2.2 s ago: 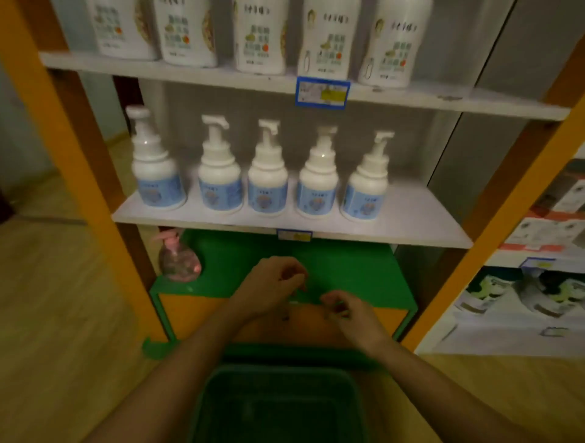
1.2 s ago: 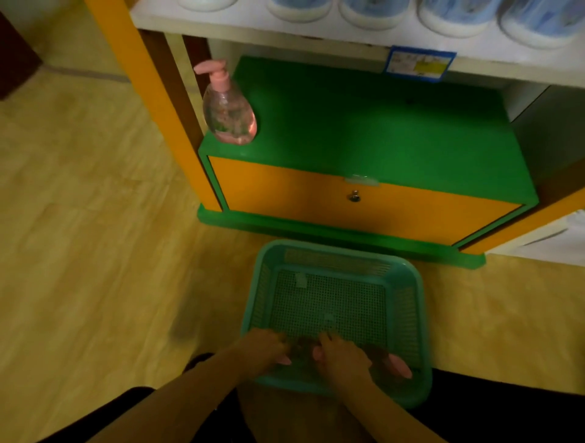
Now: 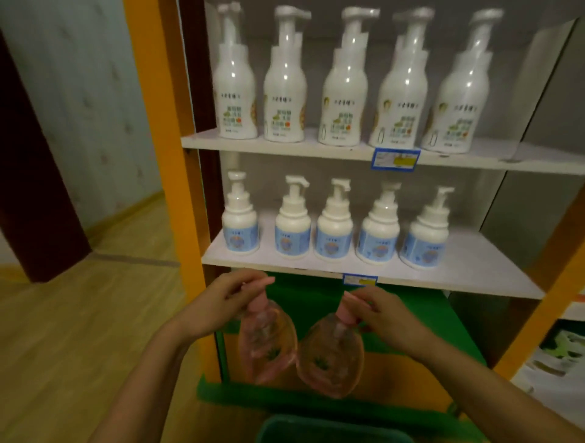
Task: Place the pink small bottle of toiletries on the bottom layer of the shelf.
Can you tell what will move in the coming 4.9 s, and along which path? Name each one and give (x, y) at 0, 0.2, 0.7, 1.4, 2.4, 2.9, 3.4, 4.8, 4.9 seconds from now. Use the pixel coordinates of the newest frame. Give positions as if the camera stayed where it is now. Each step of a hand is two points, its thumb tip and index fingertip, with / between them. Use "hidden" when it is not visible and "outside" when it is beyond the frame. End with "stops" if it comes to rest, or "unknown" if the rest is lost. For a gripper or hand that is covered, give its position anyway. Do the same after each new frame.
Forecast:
pink pump bottle: (332, 352) (313, 339) (287, 307) stops
pink pump bottle: (267, 338) (237, 334) (224, 309) (240, 308) (335, 313) (333, 312) stops
left hand: (274, 286)/(275, 288) (253, 278)/(261, 278) (231, 270)/(244, 266) (246, 266)/(259, 263) (326, 319)/(329, 307) (325, 327)/(325, 301) (332, 348)/(332, 328) unknown
right hand: (339, 293)/(342, 311) (319, 294)/(320, 309) (289, 289)/(286, 288) (287, 294)/(281, 277) (326, 331)/(339, 304) (327, 327)/(337, 307) (372, 359)/(364, 337) outside (417, 434)/(416, 435)

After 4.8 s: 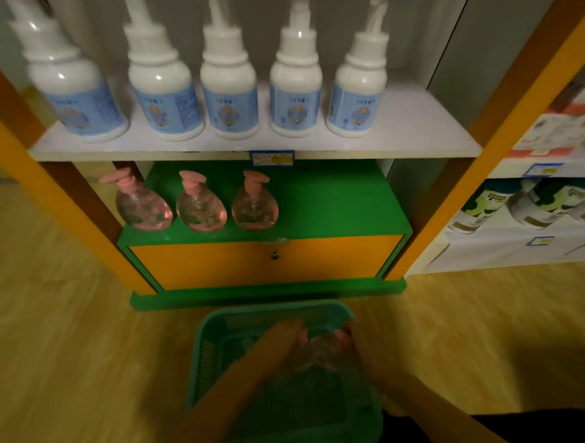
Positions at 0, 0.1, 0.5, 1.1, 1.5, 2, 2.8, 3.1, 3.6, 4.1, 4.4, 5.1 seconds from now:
pink pump bottle: (331, 351) (333, 325) (332, 241) (308, 209) (308, 204) stops
pink pump bottle: hidden (294, 328) (277, 246) (243, 213) (243, 207) (307, 221) (362, 204) (361, 200) stops
right hand: (335, 331)/(341, 338) (339, 306)/(339, 306) (354, 193)/(347, 187) (311, 181)/(303, 175) (309, 177)/(299, 169) (302, 244)/(304, 202) (360, 220)/(365, 192) (360, 215)/(363, 188) (363, 219)/(377, 189) (304, 246)/(301, 218) (216, 221)/(217, 209) (200, 202)/(203, 185)

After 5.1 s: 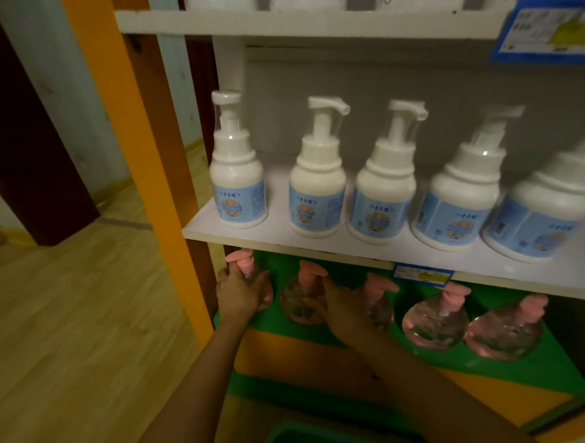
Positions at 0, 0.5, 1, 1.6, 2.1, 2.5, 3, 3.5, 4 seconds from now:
pink pump bottle: (505, 332) (505, 332) (505, 332) (505, 332) (505, 332) (505, 332) (512, 331) (512, 332) (573, 333)
left hand: (268, 272)/(243, 262) (275, 288)/(234, 271) (344, 328)/(347, 291) (357, 331)/(366, 305) (430, 364)/(425, 306) (424, 359)/(418, 303) (501, 371)/(484, 310) (498, 382)/(479, 317) (487, 365)/(508, 348)
right hand: (308, 296)/(312, 275) (305, 296)/(309, 268) (378, 324)/(394, 296) (400, 333)/(399, 307) (442, 335)/(463, 305) (439, 334)/(457, 303) (514, 347)/(532, 309) (504, 341)/(522, 306) (535, 369)/(533, 333)

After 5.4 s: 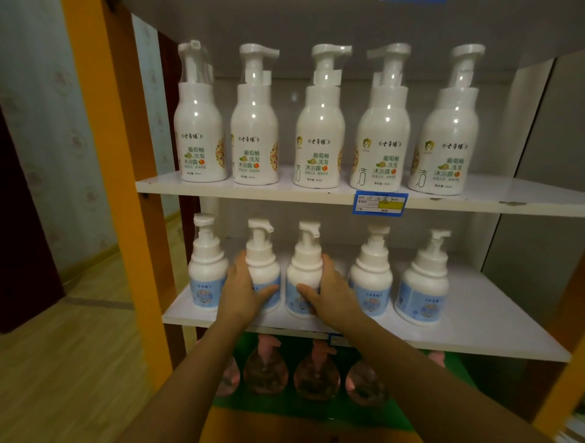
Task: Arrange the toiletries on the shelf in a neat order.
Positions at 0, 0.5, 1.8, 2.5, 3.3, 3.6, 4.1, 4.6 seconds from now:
left hand: (277, 287)/(252, 253) (379, 303)/(344, 261) (375, 265)/(361, 251) (256, 135)/(232, 118) (220, 157)/(184, 130) (208, 158)/(171, 130) (207, 146)/(165, 121) (333, 152)/(312, 133)
right hand: (297, 283)/(315, 253) (417, 306)/(449, 277) (434, 262)/(439, 251) (339, 128)/(346, 117) (242, 160)/(266, 144) (239, 161)/(264, 145) (248, 148)/(261, 136) (324, 148)/(336, 134)

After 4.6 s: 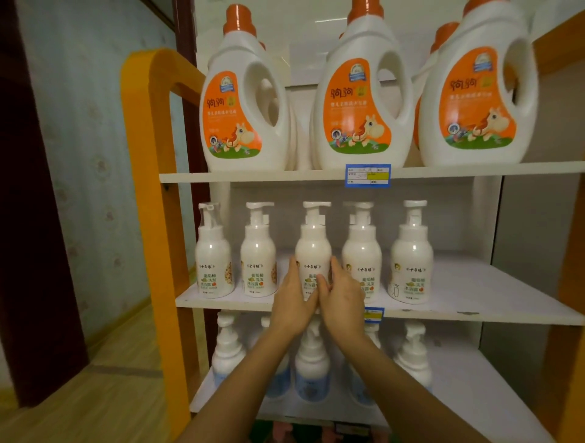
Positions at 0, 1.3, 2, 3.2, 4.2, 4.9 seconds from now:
left hand: (324, 278)/(308, 258) (362, 285)/(348, 264) (409, 287)/(396, 271) (383, 366)/(362, 347) (381, 372)/(363, 352) (349, 411)/(354, 391)
right hand: (318, 271)/(326, 256) (365, 272)/(372, 266) (417, 279)/(426, 262) (406, 383)/(416, 357) (403, 380)/(413, 350) (420, 401)/(424, 379)

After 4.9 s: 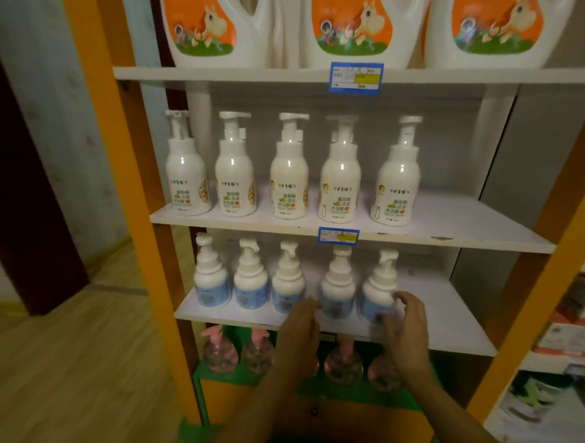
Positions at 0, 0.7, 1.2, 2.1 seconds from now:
left hand: (316, 320)/(323, 305) (227, 366)/(202, 353) (227, 351)/(212, 336) unknown
right hand: (382, 315)/(390, 297) (309, 359)/(318, 347) (274, 357)/(278, 346) unknown

